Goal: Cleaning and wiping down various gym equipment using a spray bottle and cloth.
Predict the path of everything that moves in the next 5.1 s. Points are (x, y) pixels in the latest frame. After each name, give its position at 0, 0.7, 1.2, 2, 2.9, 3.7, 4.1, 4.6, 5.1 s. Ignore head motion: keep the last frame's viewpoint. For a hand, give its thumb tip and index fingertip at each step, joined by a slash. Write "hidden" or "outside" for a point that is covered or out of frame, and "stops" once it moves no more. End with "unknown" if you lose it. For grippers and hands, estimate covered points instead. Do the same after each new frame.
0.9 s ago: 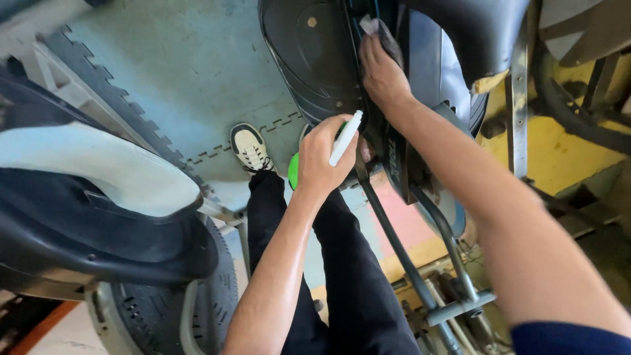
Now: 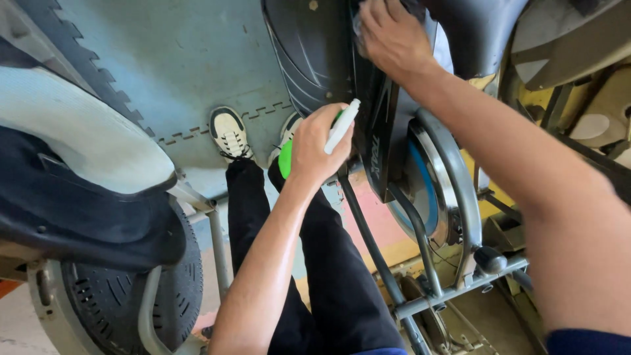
green spray bottle with white nozzle: (315, 143) (308, 155) (315, 168) (313, 168) (313, 157) (315, 153) (302, 148) (304, 205) outside
small gray cleaning cloth: (380, 25) (393, 49) (382, 142) (375, 105) hidden hidden (395, 85) (370, 166) (368, 255)
left hand: (350, 123)/(349, 109) (344, 137)/(344, 123) (353, 156)/(354, 139) (349, 156)/(350, 137) (342, 149)/(343, 132) (344, 137)/(347, 121) (333, 128)/(332, 111) (344, 180)/(349, 159) outside/(341, 353)
right hand: (375, 43)/(373, 23) (382, 72)/(376, 56) (378, 164)/(378, 157) (369, 139)/(367, 124) (352, 149)/(346, 136) (364, 44)/(362, 23) (375, 103)/(366, 83) (381, 172)/(370, 160) (381, 257)/(367, 241)

